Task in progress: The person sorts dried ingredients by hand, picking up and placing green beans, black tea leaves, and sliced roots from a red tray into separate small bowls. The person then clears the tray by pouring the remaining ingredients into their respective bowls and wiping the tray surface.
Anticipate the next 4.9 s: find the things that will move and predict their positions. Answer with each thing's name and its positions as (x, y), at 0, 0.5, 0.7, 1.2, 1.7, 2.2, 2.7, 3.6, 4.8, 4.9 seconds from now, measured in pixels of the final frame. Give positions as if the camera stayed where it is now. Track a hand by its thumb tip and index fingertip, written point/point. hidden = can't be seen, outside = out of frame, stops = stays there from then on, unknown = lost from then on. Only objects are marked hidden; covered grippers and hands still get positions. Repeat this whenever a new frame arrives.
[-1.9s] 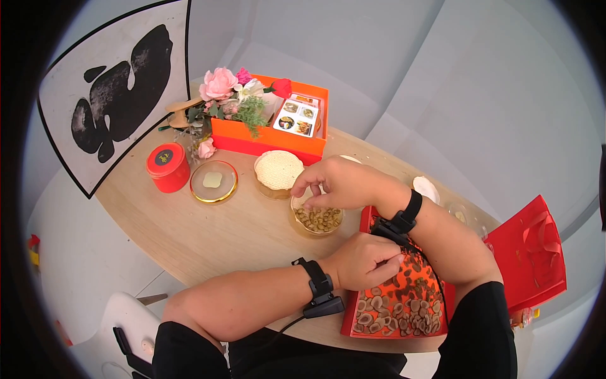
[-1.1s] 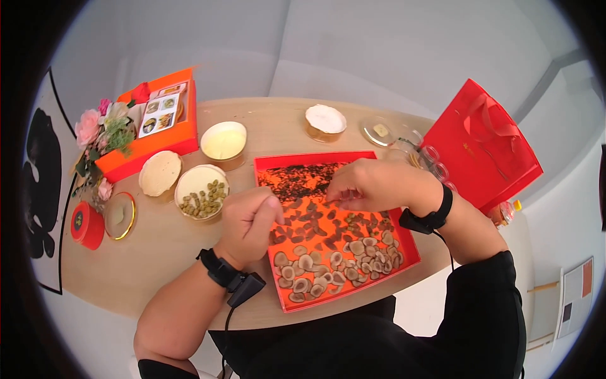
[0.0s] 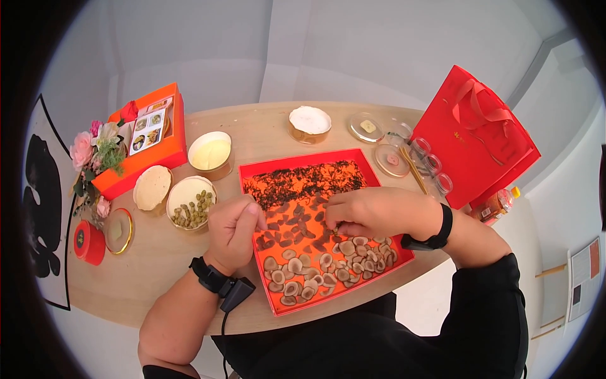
pinch of green beans: (335, 229) hidden hidden hidden hidden hidden (332, 229) (184, 199) (181, 197) (175, 194)
left hand: (253, 203)/(259, 227) (253, 203)/(260, 226) (255, 206)/(262, 226) (258, 207)/(259, 225) (259, 207)/(255, 224) (261, 206)/(262, 226) (262, 208)/(260, 224) stops
right hand: (341, 234)/(339, 227) (339, 240)/(338, 233) (339, 244)/(335, 237) (339, 243)/(335, 238) (337, 241)/(332, 234) (335, 238)/(330, 231) (342, 234)/(330, 227) (192, 200)/(186, 193) (187, 199)/(181, 197) (184, 195)/(178, 193)

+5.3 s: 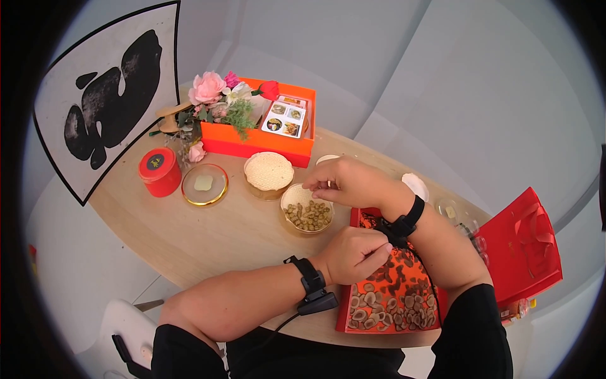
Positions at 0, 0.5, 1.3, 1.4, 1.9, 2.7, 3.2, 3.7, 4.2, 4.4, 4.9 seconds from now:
pinch of green beans: hidden hidden (434, 288) (434, 289) (431, 290) (424, 293) (405, 239) (325, 198) hidden hidden hidden
left hand: (387, 247)/(371, 255) (385, 245)/(372, 259) (376, 234)/(363, 254) (376, 234)/(363, 254) (376, 235)/(364, 255) (379, 238)/(368, 256) (385, 244)/(375, 255) (387, 248)/(376, 260) (386, 247)/(375, 260) (384, 245)/(372, 257) (374, 228)/(364, 250)
right hand: (316, 195)/(309, 187) (408, 217)/(400, 210) (440, 293)/(439, 288) (440, 293)/(439, 287) (433, 298)/(435, 296) (425, 302)/(428, 293) (410, 246)/(410, 237) (328, 202)/(324, 195) (371, 199)/(366, 183) (422, 215)/(419, 203) (453, 245)/(451, 239)

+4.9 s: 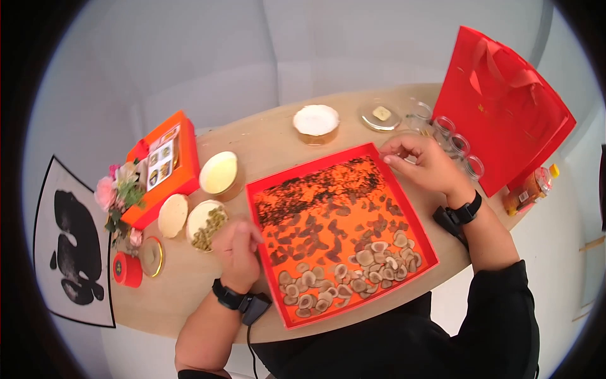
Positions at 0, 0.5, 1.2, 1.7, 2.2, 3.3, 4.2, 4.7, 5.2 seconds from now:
left hand: (244, 220)/(260, 241) (232, 220)/(249, 243) (235, 221)/(253, 242) (242, 222)/(257, 242) (227, 215)/(238, 223) (208, 223)/(201, 217) (207, 210)/(200, 214) (246, 238)/(242, 207) (303, 303)/(297, 266)
right hand: (388, 160)/(383, 152) (390, 175)/(384, 166) (386, 179)/(380, 169) (389, 174)/(379, 159) (394, 158)/(389, 153) (391, 165)/(385, 164) (392, 164)/(384, 161) (397, 161)/(388, 159) (396, 168)/(387, 165)

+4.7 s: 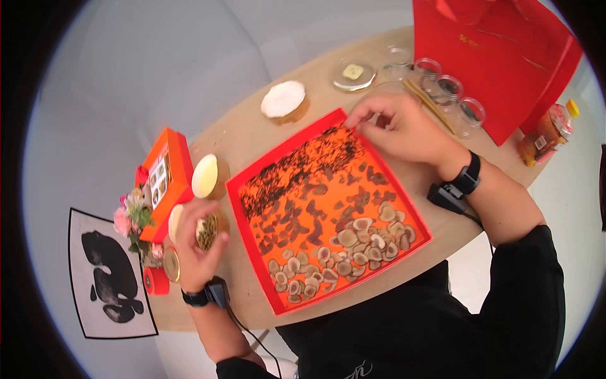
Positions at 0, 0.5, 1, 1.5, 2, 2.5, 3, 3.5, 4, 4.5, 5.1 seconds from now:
left hand: (225, 236)/(214, 209) (286, 291)/(273, 256) (285, 293)/(278, 266) (280, 278)/(275, 268) (279, 268)/(274, 261) (263, 254)/(261, 247) (265, 261)/(261, 250) (264, 255)/(261, 246) (291, 279)/(295, 257) (285, 293)/(293, 264) (285, 298)/(290, 276)
right hand: (362, 125)/(352, 124) (363, 132)/(354, 131) (362, 137)/(353, 137) (362, 138)/(354, 139) (363, 140)/(354, 140) (363, 141)/(355, 140) (364, 141)/(356, 142) stops

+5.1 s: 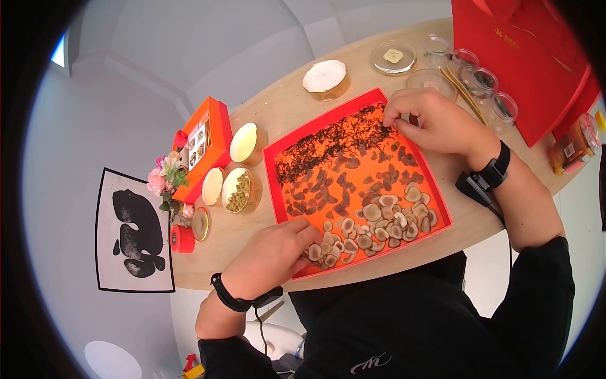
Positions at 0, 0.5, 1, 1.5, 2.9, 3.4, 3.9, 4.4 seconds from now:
handful of sliced roots: (316, 251) (321, 261) (323, 264) (319, 259) (313, 259) (319, 259) (314, 261) (310, 264)
left hand: (303, 263)/(312, 242) (312, 263)/(344, 241) (314, 259)/(352, 234) (308, 264)/(332, 241) (300, 268)/(308, 252) stops

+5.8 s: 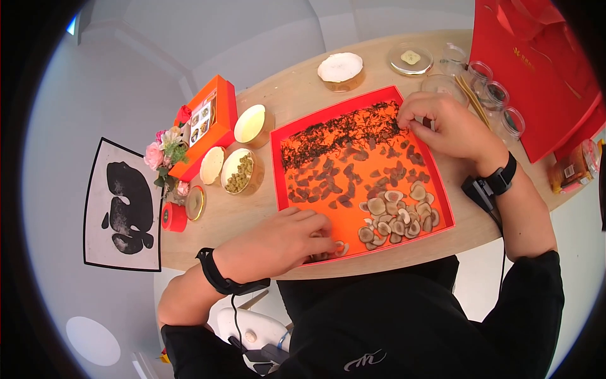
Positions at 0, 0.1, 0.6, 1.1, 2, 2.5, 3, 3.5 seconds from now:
handful of sliced roots: (317, 257) (313, 256) (312, 251) (311, 252) (314, 250) (281, 164) (291, 146) (268, 147)
left hand: (306, 258)/(337, 248) (301, 260)/(324, 249) (299, 257)/(313, 240) (299, 256)/(307, 244) (305, 259)/(312, 248) (278, 159)/(289, 160) (286, 131)/(292, 142) (267, 127)/(272, 135)

